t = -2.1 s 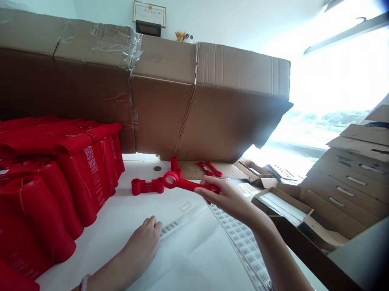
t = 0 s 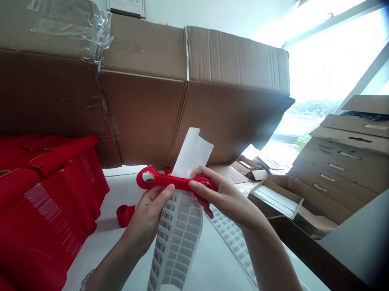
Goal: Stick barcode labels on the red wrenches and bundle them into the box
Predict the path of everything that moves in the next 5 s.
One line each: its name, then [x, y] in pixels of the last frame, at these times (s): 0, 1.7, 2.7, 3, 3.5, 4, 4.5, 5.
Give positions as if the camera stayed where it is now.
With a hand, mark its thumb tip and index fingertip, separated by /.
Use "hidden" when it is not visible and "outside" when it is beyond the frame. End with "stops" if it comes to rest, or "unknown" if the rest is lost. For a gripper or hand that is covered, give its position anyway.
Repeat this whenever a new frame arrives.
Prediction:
bunch of red wrenches: [176, 183] [171, 181] [206, 161] [214, 157] [228, 152] [230, 150] [185, 173] [178, 174]
barcode label sheet: [182, 210] [192, 209] [218, 187] [223, 182] [233, 185] [237, 184] [203, 194] [197, 192]
left hand: [175, 180]/[182, 179] [171, 184]/[167, 184] [199, 228]/[186, 206] [198, 211]/[188, 201] [201, 229]/[190, 207] [197, 248]/[192, 222] [180, 194]/[175, 188] [175, 190]/[171, 185]
right hand: [185, 180]/[193, 187] [191, 174]/[194, 185] [228, 157]/[223, 170] [239, 153]/[230, 164] [253, 147]/[244, 163] [257, 146]/[245, 160] [200, 168]/[205, 178] [190, 171]/[194, 177]

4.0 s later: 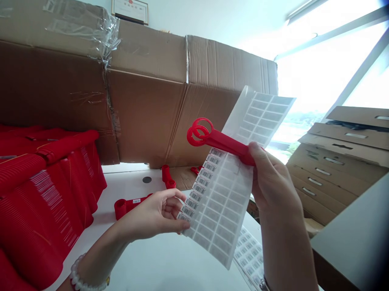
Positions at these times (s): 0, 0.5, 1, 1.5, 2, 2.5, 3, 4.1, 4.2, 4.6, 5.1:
bunch of red wrenches: [225, 143] [185, 163] [178, 164] [181, 164] [176, 168] [175, 170] [174, 168] [171, 169] stops
barcode label sheet: [230, 174] [200, 182] [194, 182] [192, 181] [191, 184] [190, 186] [190, 187] [185, 188] stops
barcode label: hidden hidden hidden [178, 166] [168, 172] [169, 171] [164, 168] stops
barcode label: hidden hidden hidden [178, 178] [168, 188] [167, 191] [162, 187] [161, 184] stops
barcode label: hidden hidden hidden [177, 191] [168, 211] [169, 212] [164, 213] [161, 211] stops
barcode label: hidden hidden hidden [170, 218] [159, 232] [159, 237] [156, 236] [153, 229] stops
left hand: [194, 228]/[189, 208] [180, 181]/[174, 177] [175, 179]/[171, 176] [175, 179]/[174, 173] [166, 169]/[160, 179] [165, 167]/[160, 176] [162, 165]/[158, 173] [159, 163]/[156, 169] stops
right hand: [247, 139]/[238, 153] [198, 157]/[202, 168] [189, 160]/[192, 168] [187, 158]/[194, 168] [187, 161]/[188, 166] [185, 167]/[186, 167] [187, 164]/[188, 170] [180, 167]/[185, 175] [180, 167]/[185, 176] [179, 167]/[182, 173] [178, 167]/[181, 173]

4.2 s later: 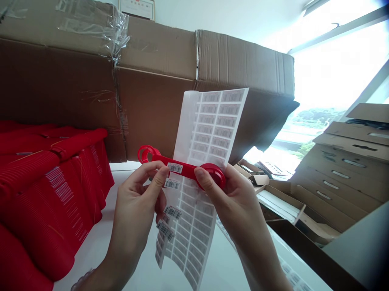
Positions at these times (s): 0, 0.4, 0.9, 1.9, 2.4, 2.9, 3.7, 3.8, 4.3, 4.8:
bunch of red wrenches: [183, 170] [183, 170] [182, 170] [187, 165] [175, 173] [175, 171] [179, 174] [178, 172] [178, 172] [184, 174]
barcode label sheet: [198, 190] [197, 190] [197, 190] [202, 187] [191, 193] [192, 194] [194, 205] [192, 203] [193, 199] [196, 199]
barcode label: [175, 168] [175, 168] [175, 168] [182, 164] [173, 173] [173, 170] [181, 174] [180, 172] [178, 172] [190, 175]
left hand: [171, 164]/[166, 167] [169, 163]/[166, 167] [169, 163]/[166, 167] [160, 157]/[153, 175] unknown
right hand: [193, 167]/[198, 176] [192, 167]/[194, 173] [191, 168]/[193, 173] [198, 162]/[201, 170] [189, 167]/[189, 175] [194, 162]/[191, 169] [199, 170]/[194, 178] [200, 167]/[194, 177] [204, 166]/[196, 175] [206, 163]/[201, 175]

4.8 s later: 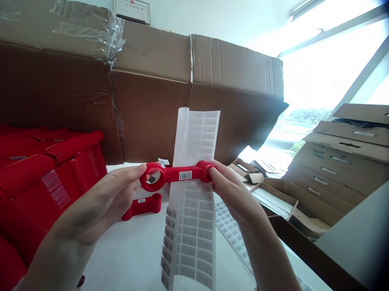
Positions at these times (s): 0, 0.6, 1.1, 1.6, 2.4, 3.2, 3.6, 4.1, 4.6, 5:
bunch of red wrenches: [180, 174] [184, 172] [185, 178] [185, 180] [186, 180] [176, 179] [179, 176] [187, 182] stops
barcode label sheet: [193, 198] [198, 198] [195, 196] [196, 195] [195, 195] [185, 193] [195, 193] [200, 200] [202, 197] [196, 194]
barcode label: hidden hidden [167, 181] [174, 179] [175, 179] [165, 177] [178, 176] [196, 183] hidden hidden
barcode label: hidden hidden [151, 235] [167, 220] [171, 217] hidden hidden hidden hidden [154, 179]
barcode label: hidden hidden [133, 253] [161, 230] [164, 226] hidden hidden hidden hidden [152, 232]
left hand: [153, 163]/[162, 174] [146, 155]/[151, 161] [161, 175]/[143, 166] [175, 175]/[155, 168] [173, 171]/[157, 169] [175, 170]/[149, 161] [157, 159]/[152, 164] [164, 176]/[156, 168] [156, 163]/[150, 166] [150, 175]/[138, 165]
right hand: [202, 163]/[196, 174] [202, 164]/[194, 169] [206, 169]/[205, 183] [208, 170]/[206, 187] [205, 169]/[204, 185] [193, 172]/[193, 187] [203, 163]/[194, 168] [205, 160]/[200, 175] [209, 164]/[198, 169] [205, 166]/[201, 179]

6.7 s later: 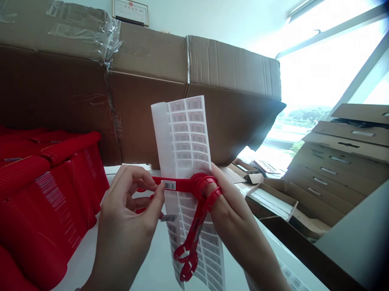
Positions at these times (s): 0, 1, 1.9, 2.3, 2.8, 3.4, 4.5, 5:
bunch of red wrenches: [184, 186] [183, 176] [176, 180] [189, 179] [186, 175] [180, 188] [177, 195] [180, 182]
barcode label sheet: [188, 196] [192, 190] [183, 190] [198, 196] [196, 198] [183, 202] [177, 208] [182, 201]
barcode label: [169, 185] [176, 173] [160, 177] [187, 180] hidden hidden hidden hidden
barcode label: [168, 218] hidden hidden hidden hidden [154, 193] hidden [162, 178]
left hand: [166, 180]/[154, 188] [156, 177]/[133, 158] [162, 167]/[136, 157] [149, 166]/[143, 166] [145, 162]/[131, 160] [151, 183]/[129, 161] [159, 174]/[151, 165] [170, 171]/[147, 159]
right hand: [200, 171]/[195, 188] [202, 162]/[192, 170] [196, 168]/[183, 174] [204, 160]/[195, 166] [202, 162]/[193, 170] [191, 177]/[189, 192] [184, 194]/[184, 207] [192, 171]/[189, 187]

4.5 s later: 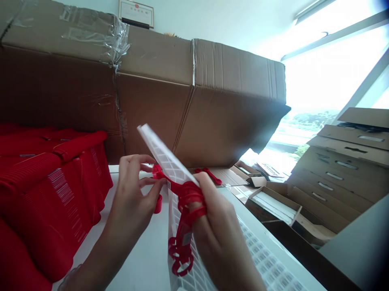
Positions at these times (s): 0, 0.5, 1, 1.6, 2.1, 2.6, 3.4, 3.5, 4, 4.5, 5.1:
bunch of red wrenches: [182, 194] [185, 182] [186, 177] [191, 181] [187, 179] [198, 187] [229, 174] [230, 174] [226, 171] [212, 187] [205, 201]
barcode label sheet: [182, 206] [188, 200] [194, 197] [201, 203] [196, 203] [201, 203] [229, 197] [229, 197] [225, 189] [216, 200] [200, 204]
barcode label: hidden [168, 177] [179, 175] [191, 182] [178, 182] [194, 193] hidden hidden hidden hidden hidden
barcode label: hidden hidden hidden hidden hidden hidden hidden hidden hidden [189, 203] [179, 192]
barcode label: hidden hidden hidden hidden hidden hidden hidden hidden hidden [183, 250] [173, 244]
left hand: [165, 174]/[157, 165] [175, 171]/[153, 159] [156, 162]/[153, 159] [162, 174]/[157, 165] [169, 180]/[149, 163] [165, 183]/[155, 180] [200, 209]/[202, 222] [203, 210]/[203, 223] [199, 206]/[196, 216] [191, 197]/[182, 216] [180, 185]/[173, 195]
right hand: [189, 193]/[190, 206] [198, 172]/[194, 187] [204, 160]/[192, 165] [203, 164]/[199, 175] [204, 165]/[195, 174] [201, 169]/[196, 178] [237, 160]/[235, 175] [238, 161]/[239, 176] [235, 160]/[227, 168] [219, 171]/[212, 180] [208, 179]/[196, 187]

